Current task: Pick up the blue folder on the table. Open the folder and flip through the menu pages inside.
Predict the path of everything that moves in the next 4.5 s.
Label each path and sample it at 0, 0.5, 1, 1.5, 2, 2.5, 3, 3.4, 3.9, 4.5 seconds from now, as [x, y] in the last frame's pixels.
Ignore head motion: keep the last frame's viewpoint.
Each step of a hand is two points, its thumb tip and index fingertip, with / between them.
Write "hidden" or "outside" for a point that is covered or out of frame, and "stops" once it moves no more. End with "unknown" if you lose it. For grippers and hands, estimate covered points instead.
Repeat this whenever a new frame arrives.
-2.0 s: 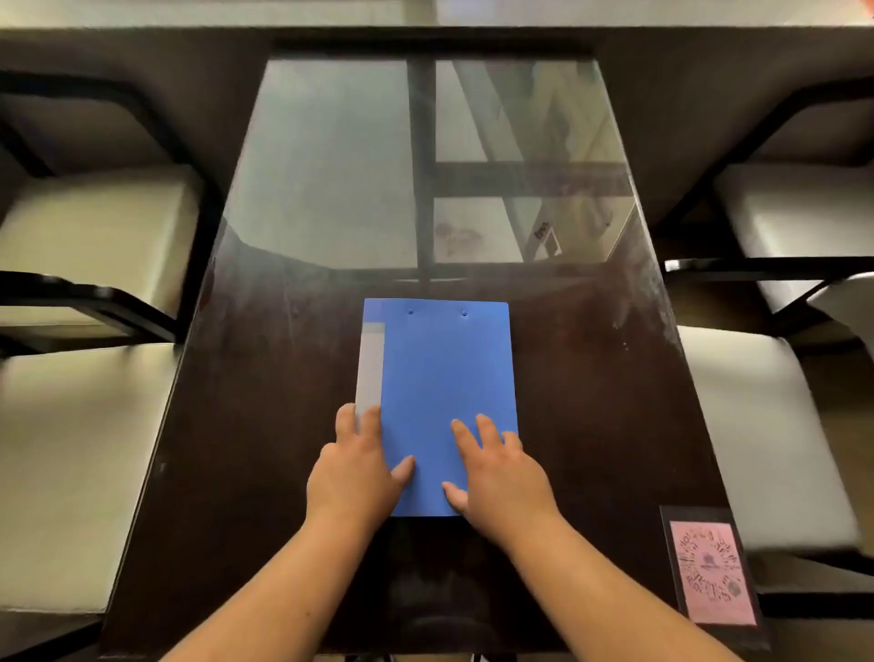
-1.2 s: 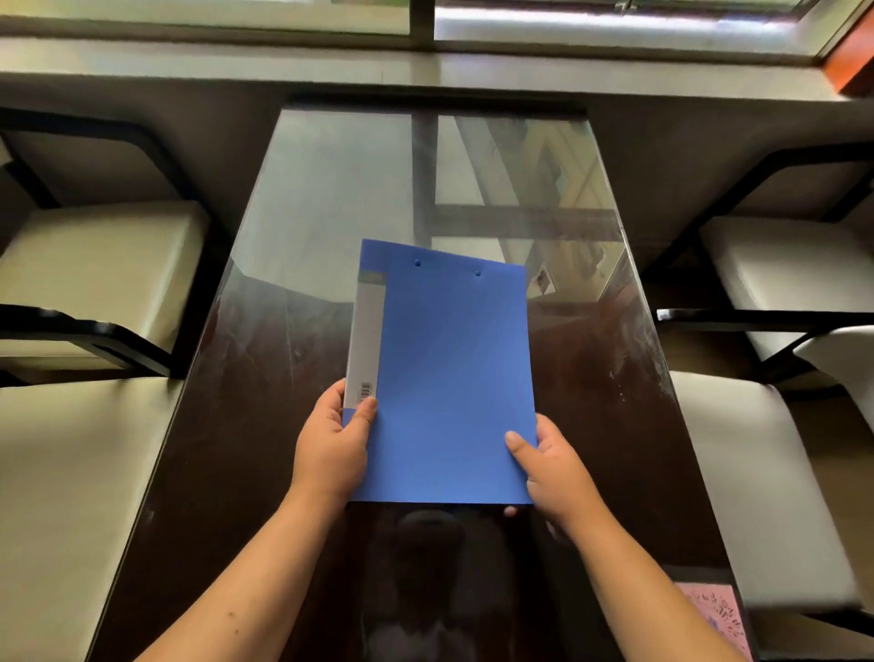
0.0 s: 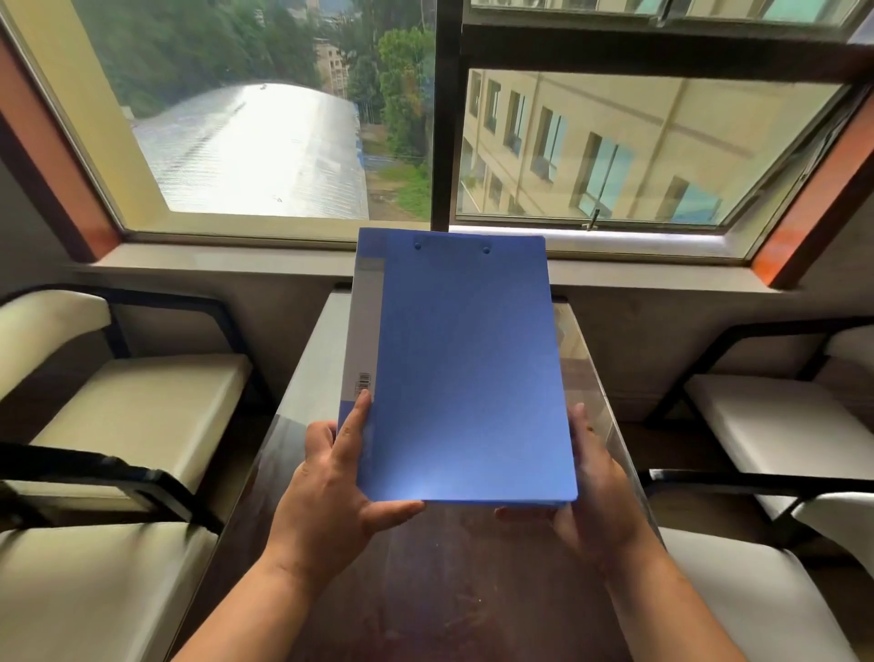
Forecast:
blue menu folder: [456, 364] [380, 352] [365, 346] [374, 346] [373, 343] [400, 353] [410, 348] [398, 345] [400, 343] [416, 335]
left hand: [420, 499]/[359, 390] [312, 433]/[350, 476] [311, 427]/[316, 432] [316, 432]/[331, 433] [314, 432]/[353, 477] [514, 479]/[434, 391] [330, 408]/[328, 450] [228, 487]/[245, 470] [540, 504]/[471, 404] [406, 444]/[409, 433]
right hand: [570, 406]/[517, 397] [549, 433]/[545, 397] [563, 424]/[547, 392] [594, 402]/[562, 383] [580, 411]/[564, 383] [558, 407]/[538, 385] [573, 407]/[553, 381] [571, 402]/[550, 374] [568, 398]/[545, 372] [579, 394]/[558, 372]

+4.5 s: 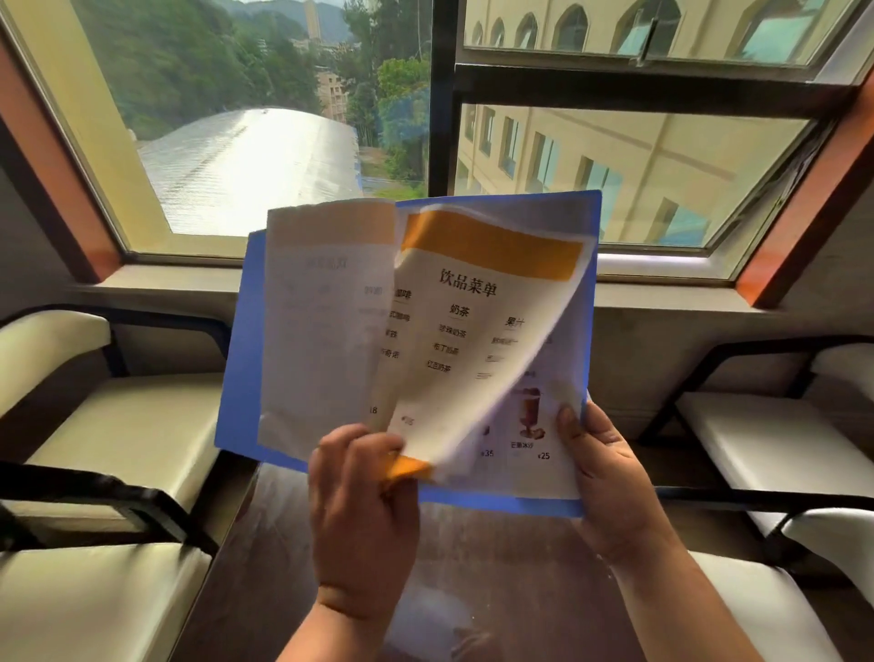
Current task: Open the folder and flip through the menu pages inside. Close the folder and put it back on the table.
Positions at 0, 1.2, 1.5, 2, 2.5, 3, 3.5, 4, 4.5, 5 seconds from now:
blue menu folder: [410, 355] [472, 398] [399, 375] [387, 368] [377, 375] [343, 369] [420, 386] [475, 391] [465, 397] outside
left hand: [400, 456]/[402, 447] [367, 477]/[391, 462] [340, 476]/[349, 438] [343, 474]/[355, 434] [346, 471]/[347, 433] [350, 474]/[362, 493] [378, 492]/[365, 475] [394, 489]/[351, 429] [383, 483]/[376, 473] outside
right hand: [561, 410]/[541, 390] [575, 408]/[549, 383] [574, 420]/[553, 398] [567, 420]/[550, 400] [562, 431]/[545, 409] [555, 426]/[539, 407] [556, 434]/[540, 413] [540, 456]/[540, 436] [550, 440]/[532, 424] outside

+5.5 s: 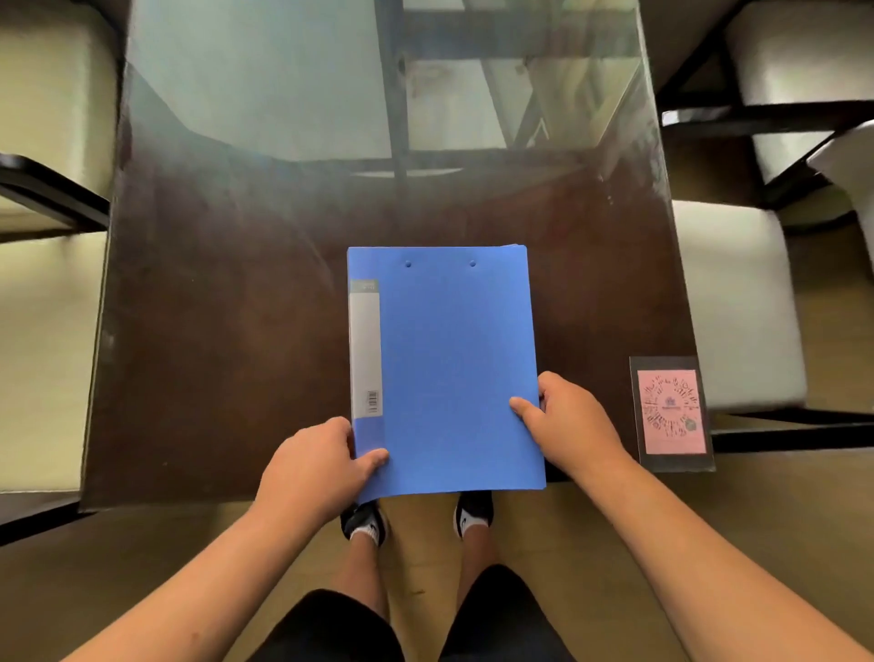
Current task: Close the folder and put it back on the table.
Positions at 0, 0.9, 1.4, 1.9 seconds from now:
blue menu folder: [444, 367] [504, 359] [535, 357] [540, 353]
left hand: [384, 446]/[351, 453] [454, 418]/[416, 441] [491, 420]/[453, 442] [493, 412]/[443, 432]
right hand: [514, 395]/[532, 406] [509, 455]/[508, 406] [549, 455]/[548, 406] [543, 442]/[545, 400]

